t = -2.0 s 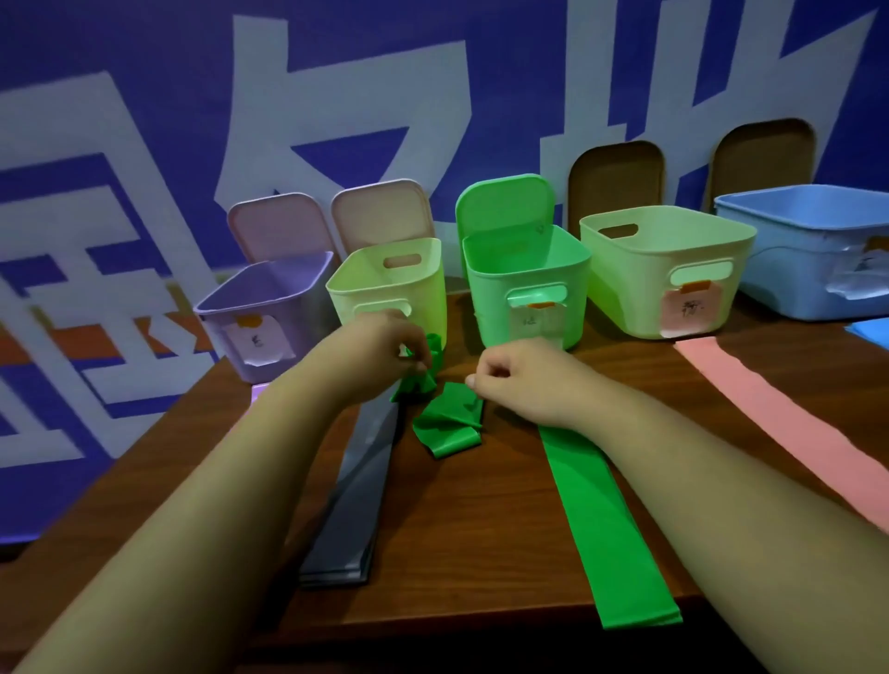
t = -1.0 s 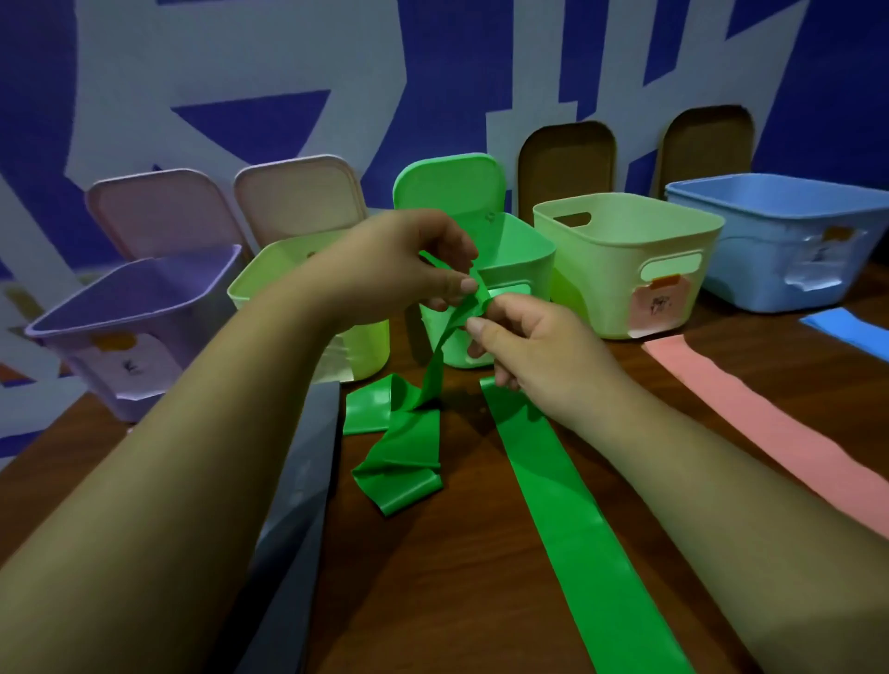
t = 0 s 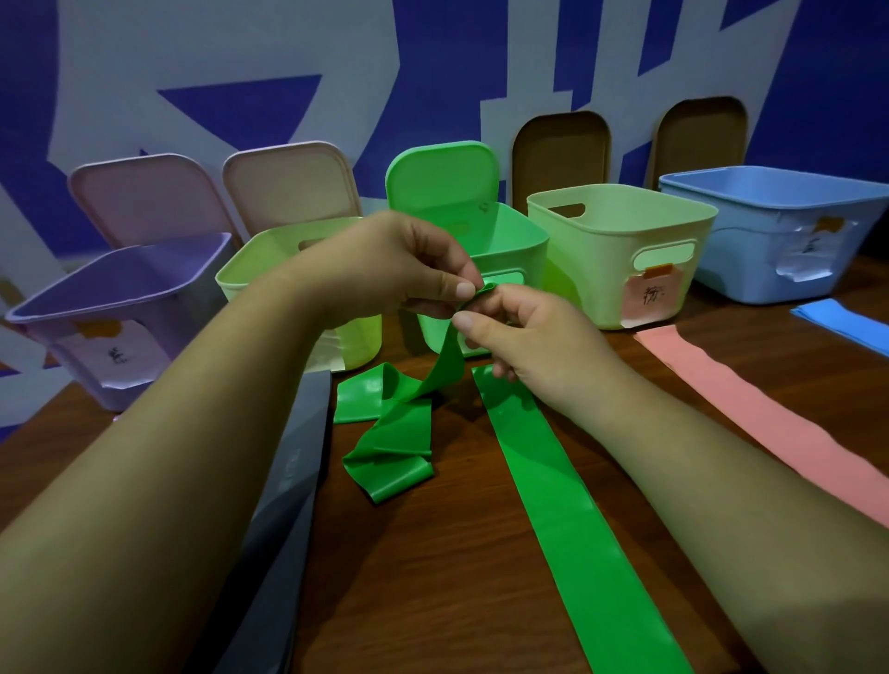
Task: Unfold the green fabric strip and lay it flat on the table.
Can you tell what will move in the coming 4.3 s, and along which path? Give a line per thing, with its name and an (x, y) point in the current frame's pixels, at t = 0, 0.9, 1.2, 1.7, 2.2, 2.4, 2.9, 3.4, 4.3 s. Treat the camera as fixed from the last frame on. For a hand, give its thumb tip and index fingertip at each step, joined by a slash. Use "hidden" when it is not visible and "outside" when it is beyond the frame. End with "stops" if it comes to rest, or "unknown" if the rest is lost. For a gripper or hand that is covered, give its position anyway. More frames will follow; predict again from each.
green elastic strip: (446, 361) (446, 368) (452, 368) (448, 361) (445, 352) (430, 339) (443, 313) (430, 346) (452, 322)
left hand: (465, 290)/(473, 286) (468, 295)/(474, 293) (473, 300)/(477, 297) (459, 280)/(468, 275) (469, 311)/(498, 282) (455, 300)/(501, 266) (442, 228)/(471, 226) (422, 206)/(420, 210) (423, 233)/(429, 235)
right hand: (461, 316)/(465, 328) (471, 320)/(471, 336) (466, 312)/(475, 343) (482, 333)/(500, 356) (487, 321)/(496, 365) (461, 336)/(460, 359) (463, 341)/(445, 329) (461, 292)/(449, 331) (475, 297)/(461, 318)

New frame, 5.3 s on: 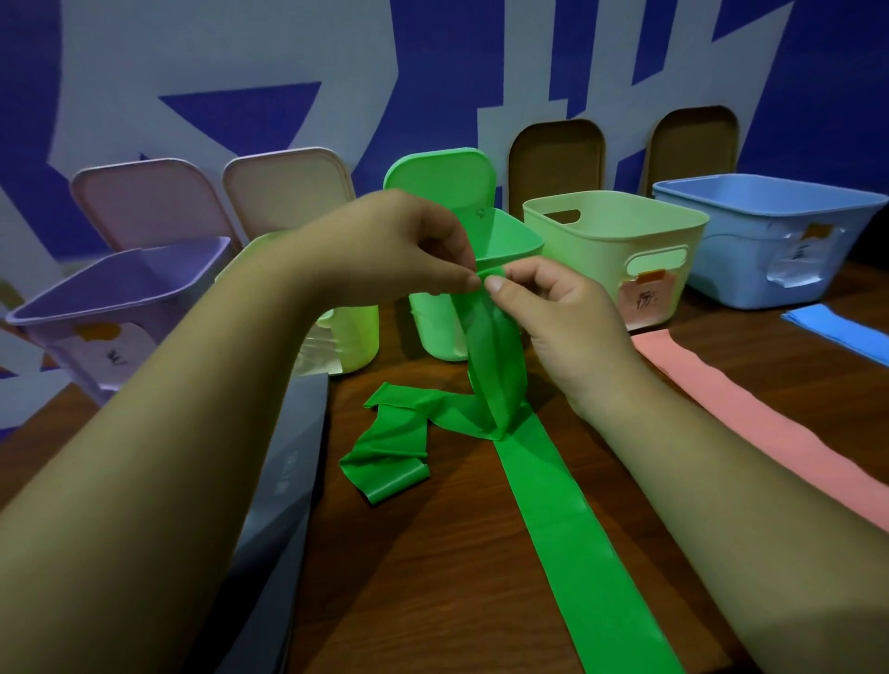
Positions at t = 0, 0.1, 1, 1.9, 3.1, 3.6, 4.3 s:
green elastic strip: (495, 364) (491, 361) (464, 150) (542, 426) (560, 520) stops
green elastic strip: (388, 456) (388, 456) (388, 456) (388, 456) (388, 456) (391, 452) (416, 372)
left hand: (475, 274)/(475, 271) (473, 267)/(472, 267) outside (459, 233)/(457, 237) (476, 352)/(467, 352) (400, 431)/(403, 405) (427, 274)/(433, 279)
right hand: (496, 282)/(490, 279) (495, 283)/(490, 279) (465, 306)/(470, 280) (608, 572)/(592, 508) (587, 547)/(599, 515) (441, 385)/(464, 414) (460, 304)/(458, 345)

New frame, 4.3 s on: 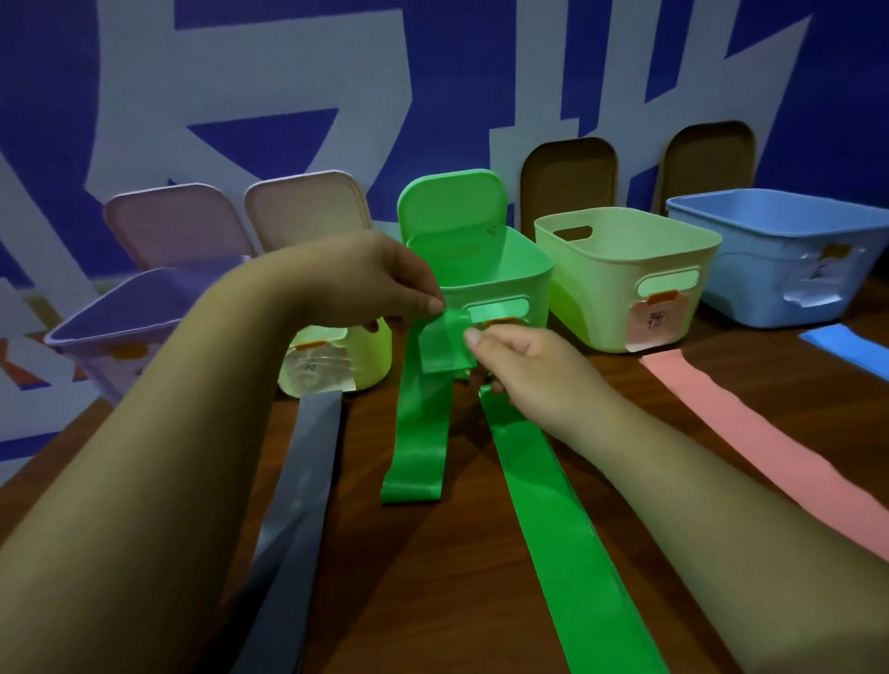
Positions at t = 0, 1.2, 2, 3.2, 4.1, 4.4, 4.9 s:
green elastic strip: (426, 396) (466, 428) (473, 421) (443, 372) (499, 394) (465, 401) (502, 399)
left hand: (438, 300)/(444, 305) (467, 322)/(470, 327) (482, 340)/(462, 341) (426, 278)/(455, 285) (408, 261)/(408, 275) (425, 281)/(444, 280) (449, 310)/(468, 309)
right hand: (469, 330)/(468, 368) (470, 343)/(464, 340) (501, 322)/(489, 330) (503, 363)/(496, 331) (497, 298)/(483, 338) (487, 315)/(472, 338) (484, 343)/(475, 315)

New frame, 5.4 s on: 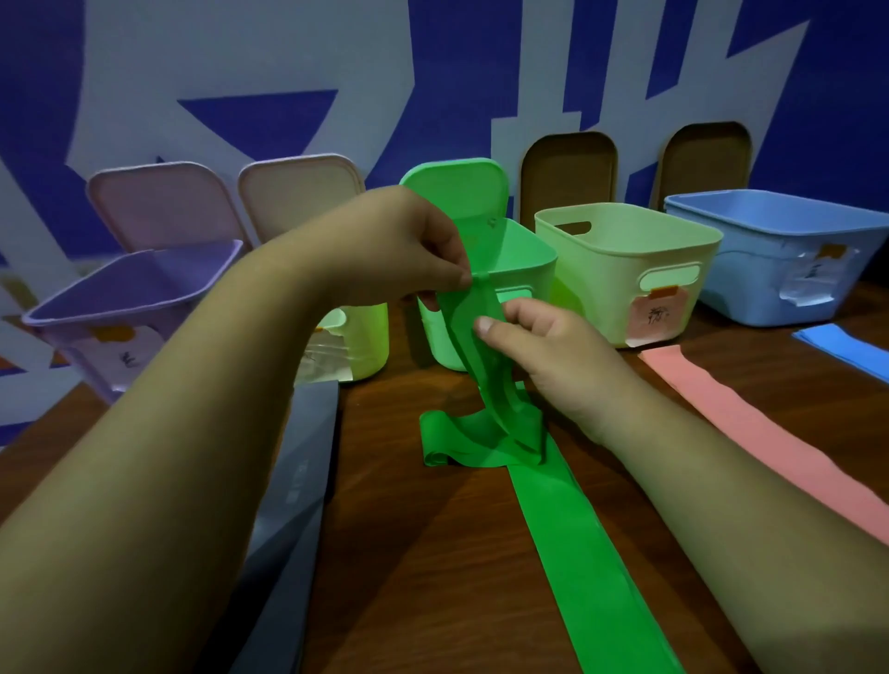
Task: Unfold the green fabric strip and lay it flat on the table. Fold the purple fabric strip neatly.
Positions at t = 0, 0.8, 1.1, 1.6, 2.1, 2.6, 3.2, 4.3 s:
green elastic strip: (493, 379) (445, 272) (432, 269) (454, 307) (524, 445) (539, 499) (534, 505) (522, 396)
left hand: (466, 272)/(466, 276) outside/(437, 9) outside (357, 29)/(392, 28) (465, 258)/(475, 253) (484, 355)/(491, 350) (484, 370)/(486, 371) (110, 425)/(110, 436)
right hand: (481, 320)/(476, 335) (459, 342)/(467, 304) (456, 356)/(462, 330) (534, 461)/(525, 469) outside/(618, 573) outside/(619, 573) outside/(617, 559) (185, 486)/(215, 500)

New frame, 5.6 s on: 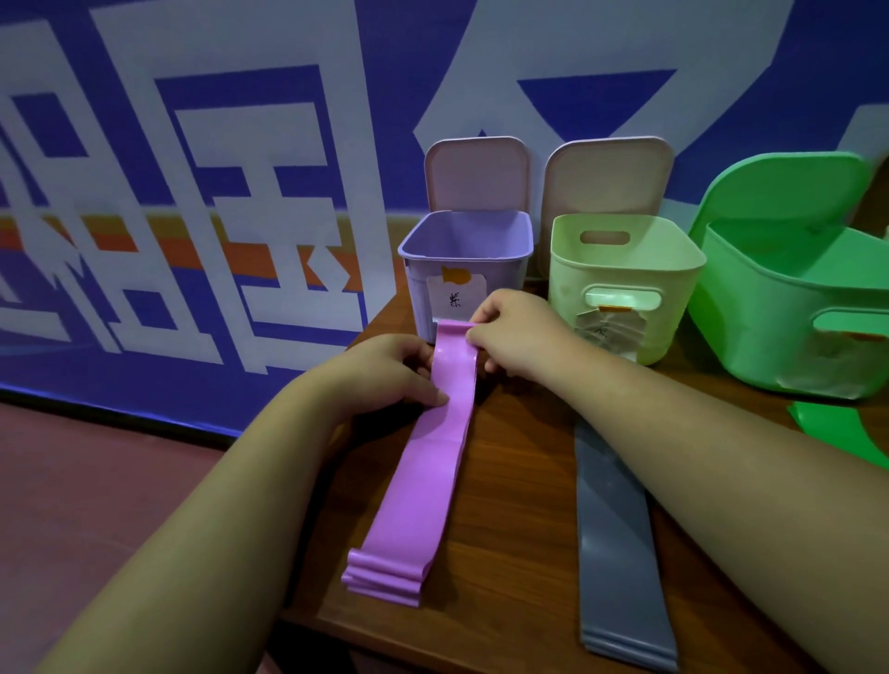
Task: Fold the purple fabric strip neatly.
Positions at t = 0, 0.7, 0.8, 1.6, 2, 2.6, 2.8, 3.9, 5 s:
stack of purple strips: (424, 466) (419, 464) (421, 464) (423, 454) (437, 425) (435, 429) (431, 441) (423, 451) (441, 384)
left hand: (447, 396)/(440, 377) (425, 372)/(436, 371) (421, 372)/(436, 372) (428, 395)/(431, 354) (447, 387)/(438, 361) (439, 424)/(455, 376) (431, 426)/(453, 392) (414, 429)/(437, 401) (433, 350)/(435, 340)
right hand: (481, 336)/(473, 331) (442, 395)/(442, 382) (443, 411)/(442, 393) (440, 383)/(456, 387) (451, 360)/(461, 369) (454, 375)/(451, 354) (459, 414)/(447, 387) (462, 430)/(435, 408) (456, 360)/(469, 366)

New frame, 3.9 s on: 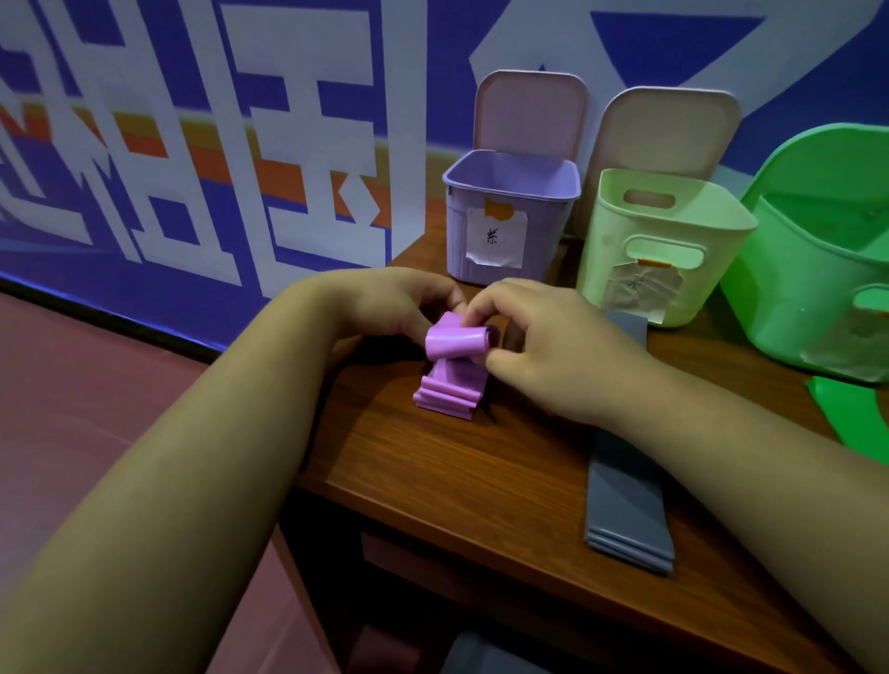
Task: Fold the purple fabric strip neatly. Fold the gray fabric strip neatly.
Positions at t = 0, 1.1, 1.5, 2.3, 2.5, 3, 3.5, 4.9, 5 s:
stack of purple strips: (454, 364) (477, 306) (482, 307) (523, 297) stops
stack of gray strips: (625, 470) (625, 470) (625, 470) (625, 470) (626, 435) (635, 429) (656, 417) (653, 430) (653, 430)
left hand: (441, 351)/(466, 328) (468, 279)/(471, 270) (471, 271)/(468, 266) (622, 329)/(591, 337) (624, 335)/(607, 309) (621, 335)/(615, 290) (614, 351)/(628, 321) (625, 370)/(614, 331) (622, 371)/(620, 327)
right hand: (492, 352)/(468, 327) (490, 290)/(501, 299) (514, 274)/(522, 304) (644, 342)/(647, 337) (645, 346)/(645, 345) (651, 327)/(650, 314) (662, 300)/(662, 291) (658, 364)/(646, 373) (656, 352)/(652, 360)

